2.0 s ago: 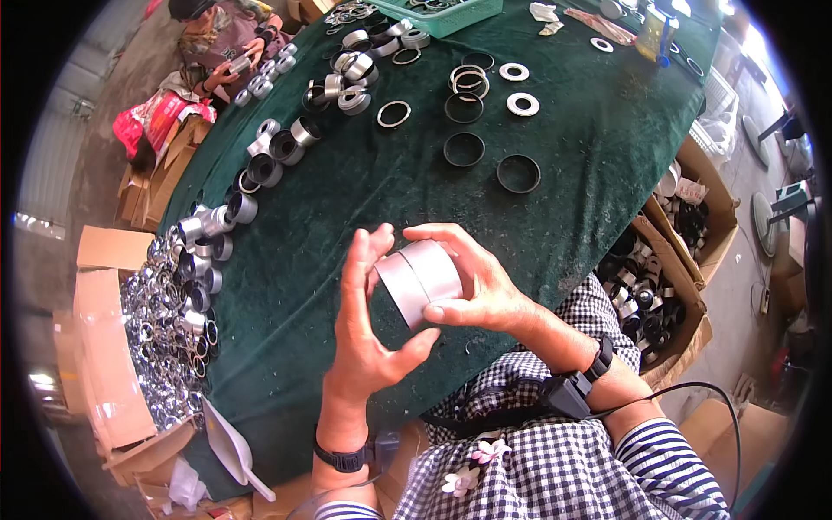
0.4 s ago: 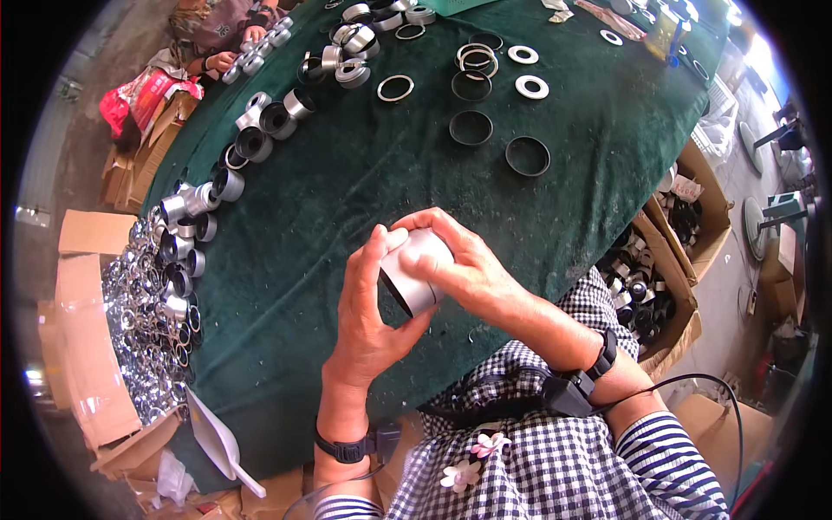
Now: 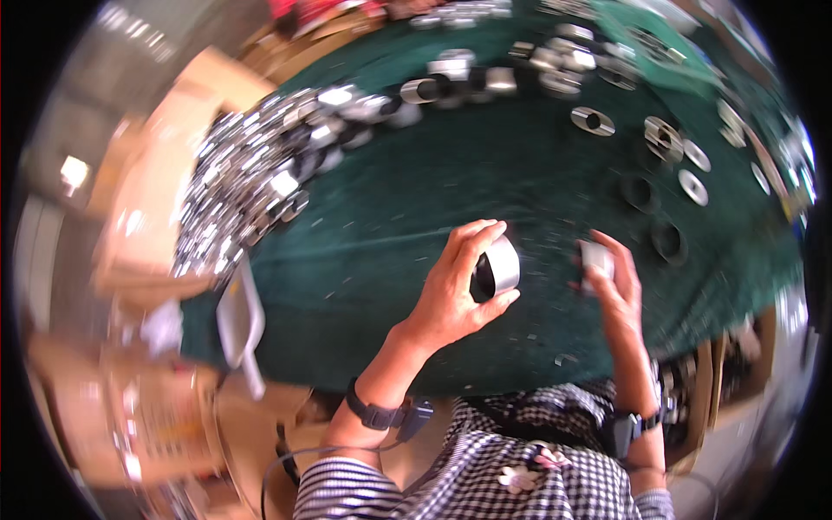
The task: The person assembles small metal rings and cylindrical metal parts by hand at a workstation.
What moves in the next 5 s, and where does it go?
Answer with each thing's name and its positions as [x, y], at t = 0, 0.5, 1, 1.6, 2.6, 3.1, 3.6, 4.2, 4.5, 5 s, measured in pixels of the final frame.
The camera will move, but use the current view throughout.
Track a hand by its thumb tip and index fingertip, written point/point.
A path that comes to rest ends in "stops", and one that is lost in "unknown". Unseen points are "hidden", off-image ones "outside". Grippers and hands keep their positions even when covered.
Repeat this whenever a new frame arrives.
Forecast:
silver metal cup: [595, 264] [591, 260] [592, 270] [525, 224] [606, 285] [623, 281] [617, 290] [613, 291] [621, 275] [597, 280]
silver metal cup: [356, 134] [356, 134] [356, 134] [462, 195] [622, 270] [642, 290] [632, 306] [619, 286] [625, 285] [554, 260]
left hand: [505, 292]/[494, 225] [247, 389]/[214, 370] [337, 179]/[321, 159] [444, 228]/[450, 227] [576, 279]/[552, 210] [598, 318]/[588, 216] [575, 322]/[595, 229] [595, 299]/[563, 215] [579, 313]/[585, 206] [546, 287]/[536, 232]
right hand: [592, 270]/[596, 234] [588, 272]/[602, 227] [580, 290]/[602, 242] [514, 253]/[535, 199] [562, 314]/[615, 233] [613, 308]/[615, 233] [624, 321]/[612, 234] [577, 326]/[614, 235] [618, 316]/[617, 228] [588, 289]/[607, 247]

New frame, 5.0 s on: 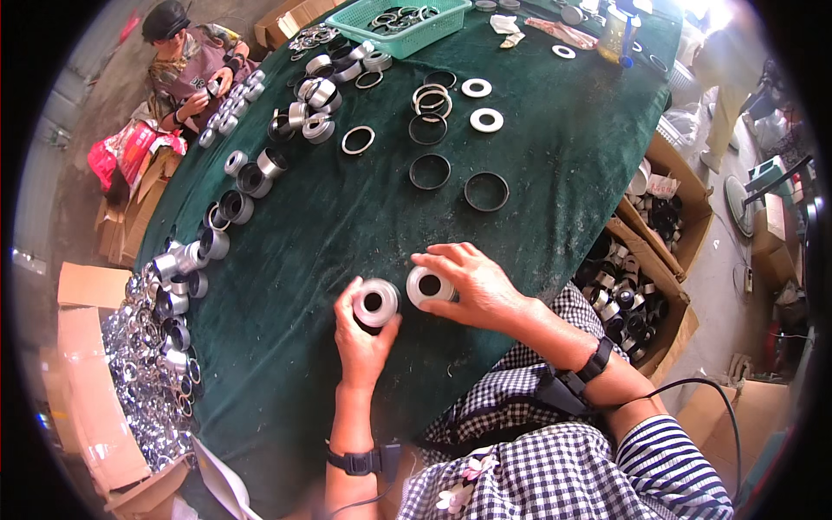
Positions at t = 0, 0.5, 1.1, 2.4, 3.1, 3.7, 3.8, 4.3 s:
thin metal ring: [429, 172] [429, 172] [360, 288] [420, 294] [407, 290] [328, 349] [329, 350] [368, 315]
thin metal ring: [486, 191] [450, 167] [382, 287] [430, 291] [419, 289] [486, 274] [455, 285] [439, 282]
left hand: [400, 318]/[357, 283] [341, 301]/[329, 279] [349, 307]/[347, 286] [428, 334]/[419, 321] [417, 329]/[411, 317] [328, 361]/[303, 344] [344, 357]/[313, 338] [388, 321]/[359, 293]
right hand: [437, 295]/[423, 250] [456, 194]/[458, 194] [391, 294]/[389, 290] [437, 310]/[432, 300] [439, 311]/[435, 253] [484, 302]/[478, 264] [463, 310]/[446, 274] [447, 305]/[424, 283]

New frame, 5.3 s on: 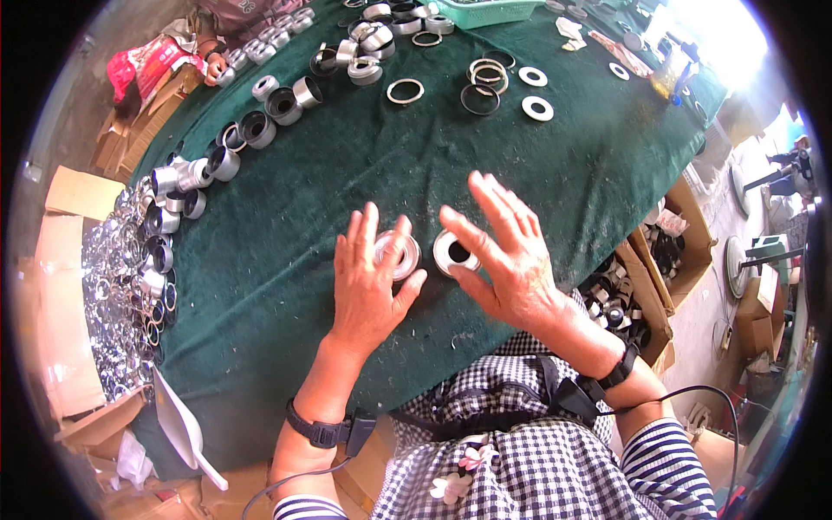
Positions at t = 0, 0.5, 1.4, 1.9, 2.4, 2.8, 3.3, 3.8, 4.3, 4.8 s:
silver metal cup: [456, 252] [460, 250] [651, 299] hidden hidden hidden hidden hidden hidden hidden
silver metal cup: [397, 255] [432, 259] [643, 298] hidden hidden hidden hidden hidden hidden hidden
thin metal ring: [397, 255] [415, 259] [638, 297] hidden hidden hidden hidden hidden hidden hidden
thin metal ring: [456, 252] [476, 249] [659, 300] hidden hidden hidden hidden hidden hidden hidden
silver metal cup: [255, 126] [255, 126] [255, 126] [255, 126] [255, 126] [276, 155] [307, 202] [334, 236] [400, 254] [415, 286]
silver metal cup: [264, 136] [264, 136] [264, 136] [264, 136] [264, 136] [296, 157] [337, 201] [367, 227] [438, 245] [452, 266]
left hand: [417, 272]/[406, 219] [441, 285]/[409, 225] [471, 266]/[460, 220] [344, 233]/[328, 204] [268, 153]/[254, 133] [291, 179]/[286, 183] [322, 241]/[323, 240] [344, 280]/[333, 260] [399, 257]/[371, 215] [446, 314]/[378, 227]
right hand: [456, 273]/[446, 219] [457, 287]/[474, 211] [639, 304]/[657, 284] [539, 200]/[543, 167] [381, 178]/[374, 164] [382, 186]/[377, 175] [341, 228]/[341, 180] [359, 263]/[357, 197] [429, 290]/[415, 205] [478, 295]/[437, 221]

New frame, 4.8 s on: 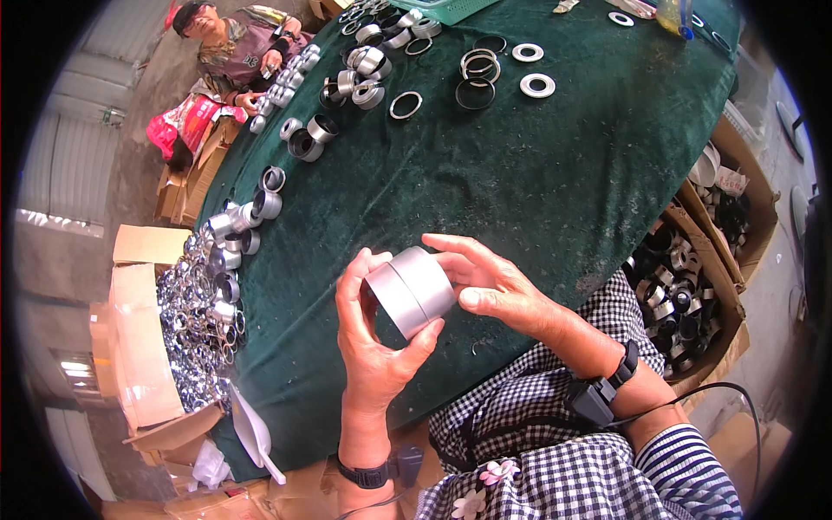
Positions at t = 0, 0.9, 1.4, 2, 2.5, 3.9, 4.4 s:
silver metal cup: [395, 302] [393, 309] [393, 316] [413, 331] [425, 321] [402, 283] [402, 283]
silver metal cup: [425, 279] [422, 286] [423, 295] [439, 304] [448, 296] [459, 264] [459, 264]
thin metal ring: [406, 104] [406, 104] [406, 104] [406, 104] [406, 104] [410, 117] [393, 276]
thin metal ring: [474, 94] [474, 94] [474, 94] [474, 94] [474, 94] [422, 107] [413, 273]
left hand: [438, 324]/[361, 253] [437, 330]/[360, 258] [436, 335]/[380, 274] [443, 340]/[400, 292] [455, 336]/[413, 284] [392, 293]/[386, 284] [400, 297]/[413, 283]
right hand: [457, 305]/[426, 235] [447, 321]/[418, 243] [432, 333]/[410, 255] [437, 335]/[417, 264] [445, 300]/[429, 263] [422, 134]/[433, 128] [427, 314]/[427, 298]

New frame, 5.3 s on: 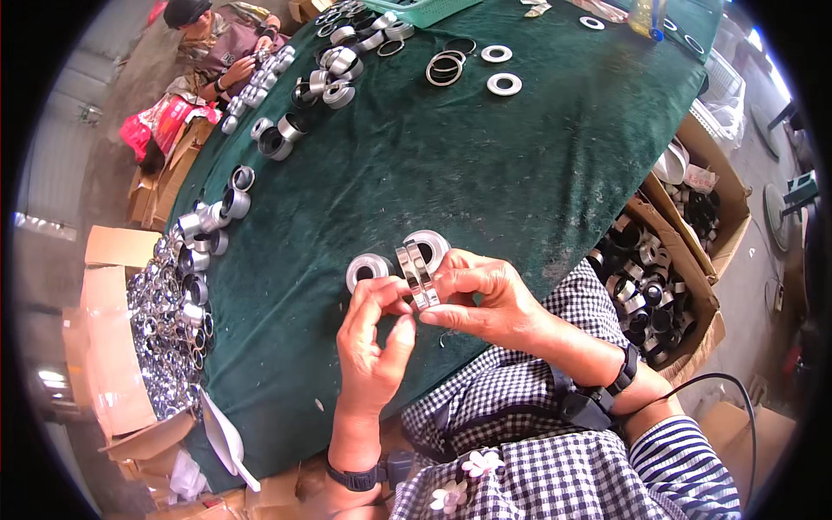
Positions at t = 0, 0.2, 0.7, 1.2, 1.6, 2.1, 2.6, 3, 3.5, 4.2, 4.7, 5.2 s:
silver metal cup: [368, 273] [368, 273] [368, 273] [368, 273] [368, 273] [368, 273] [368, 273] [428, 276] [513, 279] hidden hidden hidden
silver metal cup: [426, 250] [426, 250] [426, 250] [426, 250] [426, 250] [426, 250] [426, 250] [472, 260] [527, 273] hidden hidden hidden
thin metal ring: [410, 277] [400, 267] [376, 296] [336, 327] [348, 301] [373, 273] [376, 271] [430, 276] [504, 284] hidden hidden hidden
thin metal ring: [422, 273] [413, 263] [453, 268] [422, 252] [426, 255] [426, 255] [414, 252] [469, 259] [535, 268] hidden hidden hidden
stacked pair of silver metal cups: [276, 143] [276, 143] [276, 143] [276, 143] [276, 143] [276, 143] [276, 143] [276, 143] [276, 143] [276, 143] [277, 139] [307, 179]
left hand: [420, 312]/[416, 298] [424, 298]/[419, 293] [380, 328]/[382, 321] [357, 339]/[331, 317] [375, 312]/[343, 283] [399, 282]/[376, 247] [397, 274]/[370, 238] [390, 279]/[365, 248] [482, 311]/[442, 238] [357, 244]/[354, 230] [373, 248]/[366, 228] [370, 244]/[360, 225]
right hand: [424, 321]/[429, 306] [431, 316]/[425, 294] [449, 297]/[452, 243] [439, 285]/[418, 246] [424, 285]/[407, 258] [424, 284]/[405, 255] [407, 286]/[383, 240] [394, 279]/[382, 255] [529, 311]/[529, 255] [505, 155]/[494, 120] [290, 149]/[267, 122] [321, 189]/[293, 170]

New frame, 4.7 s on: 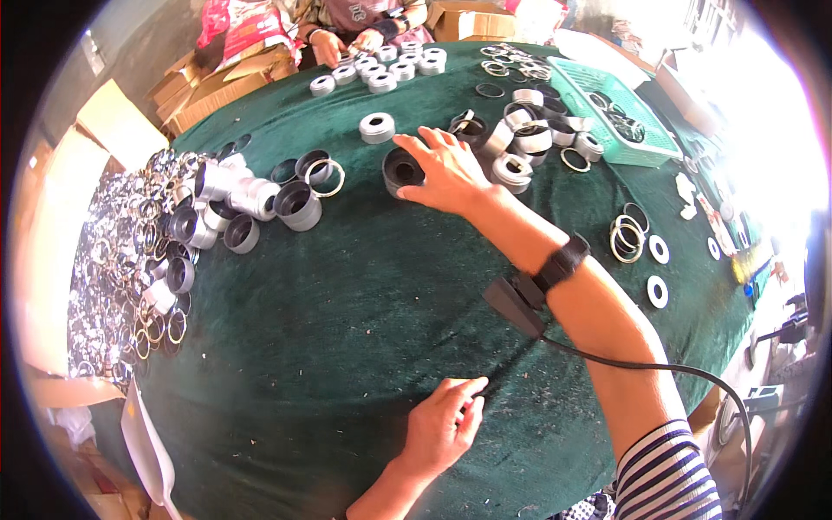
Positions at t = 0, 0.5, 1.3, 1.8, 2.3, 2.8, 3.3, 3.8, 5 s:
stacked pair of silver metal cups: [403, 173] [436, 273] [563, 488] [574, 500] [566, 508] [569, 504] [562, 499] [555, 495] [547, 497]
left hand: [476, 401]/[482, 380] [474, 397]/[472, 368] [551, 514]/[539, 450] outside/[567, 465] [535, 515]/[588, 484] outside/[532, 446] unknown
right hand: [407, 195]/[401, 140] [441, 293]/[420, 244] outside/[576, 449] outside/[589, 452] [586, 513]/[569, 450] outside/[579, 458] [581, 517]/[587, 439] [554, 515]/[558, 448] [524, 515]/[583, 462]

